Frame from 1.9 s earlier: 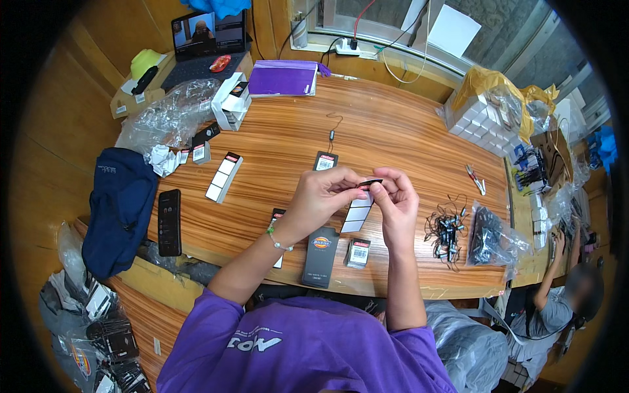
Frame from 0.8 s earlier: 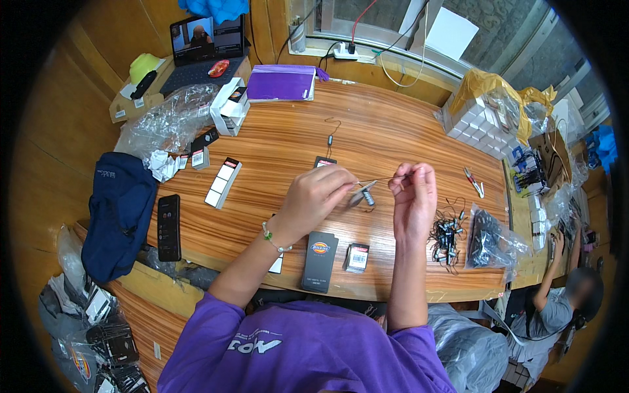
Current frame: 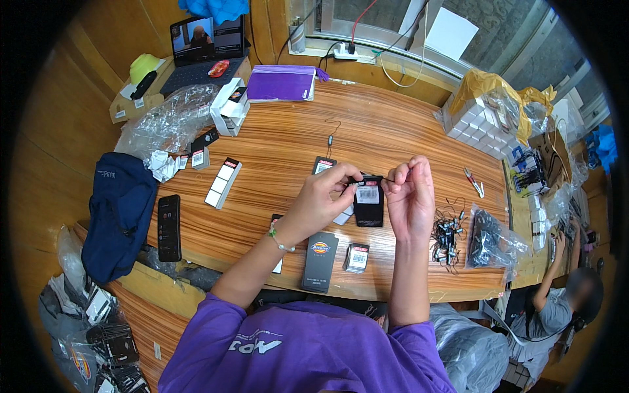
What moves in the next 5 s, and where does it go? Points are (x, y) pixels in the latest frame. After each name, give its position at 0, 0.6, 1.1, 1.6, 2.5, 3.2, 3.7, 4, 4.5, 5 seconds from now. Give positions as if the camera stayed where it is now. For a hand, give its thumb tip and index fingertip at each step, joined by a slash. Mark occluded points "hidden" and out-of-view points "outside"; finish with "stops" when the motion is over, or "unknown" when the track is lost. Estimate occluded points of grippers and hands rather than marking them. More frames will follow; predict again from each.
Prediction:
black hang tag set with white strip and cord: (368, 202) (365, 192) (349, 191) (346, 198) (350, 217) (358, 193) (352, 211) (348, 202) (344, 188) (346, 188)
left hand: (358, 194)/(358, 178) (345, 180)/(347, 171) (347, 178)/(349, 171) (348, 171)/(342, 163) (356, 183)/(356, 176) (354, 175)/(348, 160) (360, 188)/(360, 169) (349, 178)/(353, 159) (350, 170)/(351, 161) (316, 178)/(320, 166)
right hand: (424, 164)/(416, 165) (415, 172)/(414, 166) (378, 181)/(381, 172) (369, 184)/(376, 175) (364, 192)/(370, 188) (376, 176)/(372, 175) (387, 167)/(382, 170) (402, 130)/(389, 141) (380, 88)/(375, 98) (358, 123)/(362, 120)

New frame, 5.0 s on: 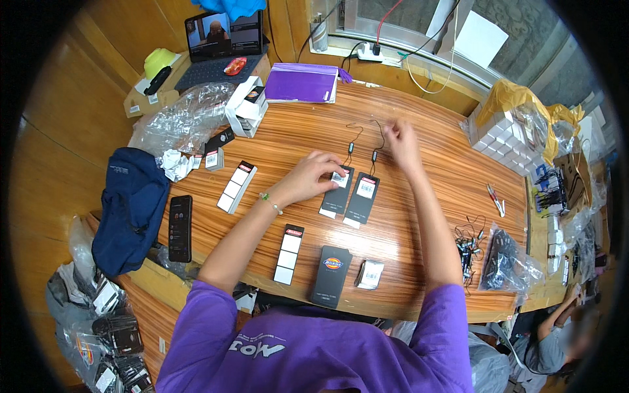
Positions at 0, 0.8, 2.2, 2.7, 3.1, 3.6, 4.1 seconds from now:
black hang tag with barcode label: hidden hidden (344, 265) (349, 266) (370, 272) (374, 274) (372, 279)
black cord with plastic seal: hidden hidden hidden (483, 235) (487, 243) (416, 252) (418, 245)
left hand: (336, 187)/(341, 174) (339, 214)/(350, 190) (336, 257)/(342, 235) (344, 258)/(351, 239) (365, 268)/(370, 259) (377, 269)/(383, 262) (372, 272)/(380, 264)
right hand: (384, 130)/(388, 126) (384, 207)/(393, 185) (488, 229)/(491, 230) (480, 230)/(487, 231) (495, 230)/(493, 221) (460, 244)/(456, 240) (471, 246)/(480, 227)

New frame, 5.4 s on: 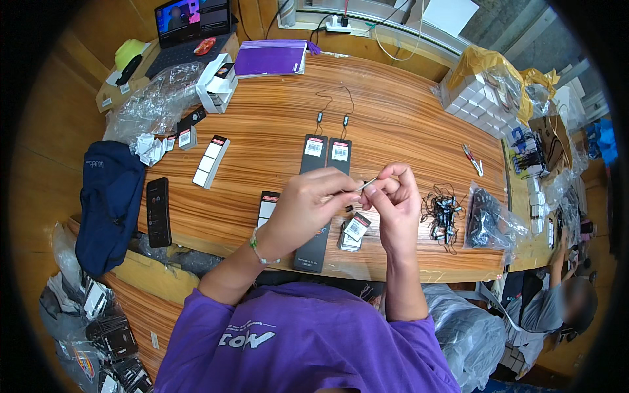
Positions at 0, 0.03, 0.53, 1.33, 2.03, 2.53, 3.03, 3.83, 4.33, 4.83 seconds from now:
black hang tag with barcode label: (362, 188) (364, 188) (342, 161) (349, 175) (399, 196) (375, 213) (354, 202) (364, 190) (362, 188) (359, 186)
black cord with plastic seal: (354, 206) (352, 207) (369, 201) (400, 191) (436, 192) (394, 201) (367, 186) hidden hidden (359, 198)
long white label strip: (267, 209) (267, 209) (267, 209) (267, 209) (266, 219) (306, 192) (358, 175) (375, 171) (330, 143) (321, 139)
left hand: (354, 196)/(354, 185) (355, 198)/(355, 186) (356, 205)/(365, 197) (354, 211)/(365, 201) (275, 214)/(270, 185) (307, 180)/(304, 166) (356, 182)/(358, 171) (362, 180)/(368, 169) (361, 188)/(370, 180) (358, 188)/(366, 181)
right hand: (368, 187)/(380, 173) (369, 188)/(380, 172) (379, 186)/(377, 182) (455, 167)/(446, 170) (464, 188)/(468, 174) (404, 193)/(421, 186) (371, 181)/(385, 169) (383, 174)/(394, 160) (383, 170)/(387, 164) (376, 176)/(377, 180)

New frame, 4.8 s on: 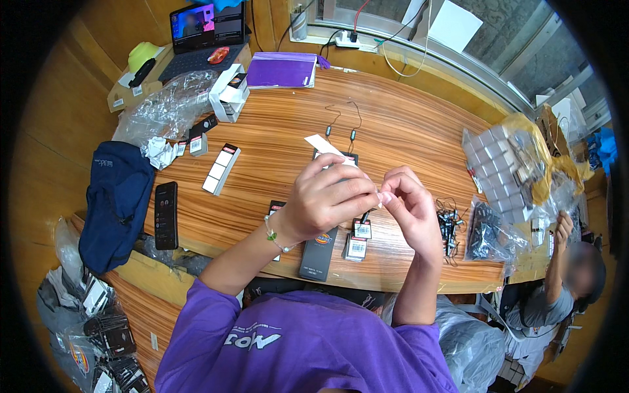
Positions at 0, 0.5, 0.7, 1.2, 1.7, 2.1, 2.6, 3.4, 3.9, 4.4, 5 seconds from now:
black hang tag with barcode label: (367, 202) (365, 200) (373, 212) (371, 211) (382, 206) (356, 191) (343, 175) (333, 192) (351, 182) (338, 194) (344, 203)
black cord with plastic seal: (367, 214) (392, 184) (393, 180) (398, 176) (400, 168) (404, 168) (392, 166) (367, 172) (336, 172) (345, 168) (351, 178)
long white label strip: (334, 157) (362, 187) (360, 180) (369, 185) (378, 190) (386, 194) (362, 205) (349, 197) (338, 192) hidden hidden
left hand: (366, 205)/(374, 198) (352, 192)/(360, 183) (350, 186)/(358, 179) (357, 188)/(361, 184) (378, 225)/(368, 188) (363, 190)/(363, 177) (353, 189)/(344, 175) (342, 186)/(335, 171) (329, 176)/(323, 163) (337, 172)/(335, 156) (342, 170)/(336, 169)
right hand: (383, 193)/(384, 197) (446, 167)/(440, 167) (449, 164)/(443, 163) (440, 163)/(436, 161) (443, 163)/(439, 158) (445, 162)/(441, 159) (434, 157)/(434, 152) (384, 162)/(389, 153) (400, 167)/(410, 155) (357, 184)/(370, 169) (358, 184)/(371, 173)

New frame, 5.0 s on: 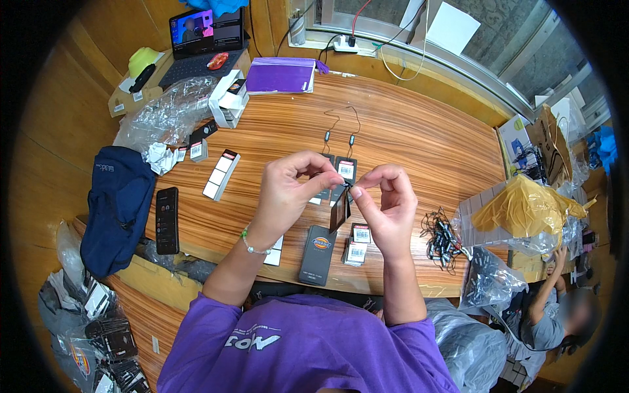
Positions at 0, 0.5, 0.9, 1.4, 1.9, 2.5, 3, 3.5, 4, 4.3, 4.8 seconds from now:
black hang tag with barcode label: (340, 209) (336, 211) (337, 207) (333, 209) (350, 192) (319, 166) (320, 177) stops
black cord with plastic seal: (347, 184) (344, 190) (345, 194) (349, 186) (382, 128) (343, 116) (329, 134) stops
long white label strip: hidden hidden hidden hidden (333, 222) (311, 193) (314, 202) stops
black hang tag with logo: (317, 255) (317, 255) (317, 255) (317, 255) (317, 255) (317, 255) (317, 255) (317, 255) (317, 254) (310, 247) (328, 240)
small barcode label: (361, 234) (361, 234) (361, 234) (361, 234) (361, 234) (361, 234) (361, 234) (361, 234) (364, 222) (352, 239) (331, 229)
left hand: (338, 176)/(333, 175) (339, 179)/(333, 182) (341, 184)/(335, 186) (348, 171)/(345, 175) (347, 161)/(344, 137) (321, 150)/(322, 139) (319, 163)/(317, 150) (319, 232)/(317, 205) (320, 249)/(322, 221) (318, 241)/(322, 220) (322, 233)/(327, 210)
right hand: (354, 190)/(367, 179) (350, 197)/(362, 189) (348, 200)/(360, 189) (353, 189)/(351, 182) (385, 133)/(374, 144) (364, 81)/(356, 83) (348, 81)/(341, 85) (358, 156)/(357, 154) (367, 226)/(375, 212) (356, 236)/(360, 219) (457, 218)/(457, 217)

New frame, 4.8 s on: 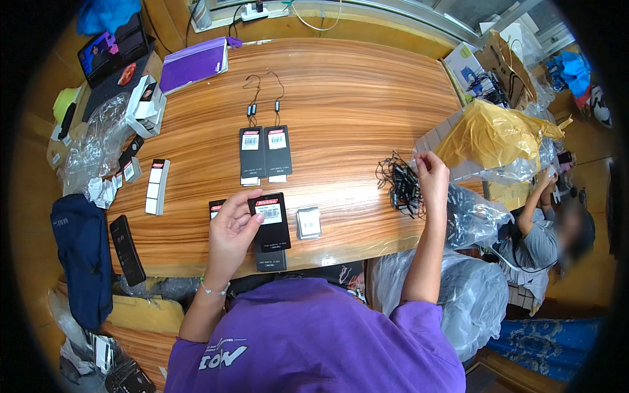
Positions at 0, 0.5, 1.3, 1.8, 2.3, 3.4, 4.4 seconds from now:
black hang tag with logo: (270, 222) (279, 218) (323, 213) (299, 175) (294, 166) (297, 165) (317, 142)
small barcode label: (268, 210) (278, 209) (328, 207) (301, 167) (295, 156) (295, 156) hidden
black cord with plastic seal: (413, 164) (424, 175) (348, 167) (349, 156) (333, 174) (317, 147) hidden
left hand: (263, 217)/(260, 190) (272, 213)/(271, 188) (324, 203)/(331, 190) (296, 170)/(299, 152) (289, 160)/(288, 139) (293, 158)/(289, 140) (308, 156)/(312, 140)
right hand: (415, 159)/(415, 157) (422, 158)/(424, 159) (379, 135)/(380, 126) (383, 129)/(377, 110) (342, 140)/(340, 129) (311, 145)/(315, 146) (325, 142)/(329, 139)

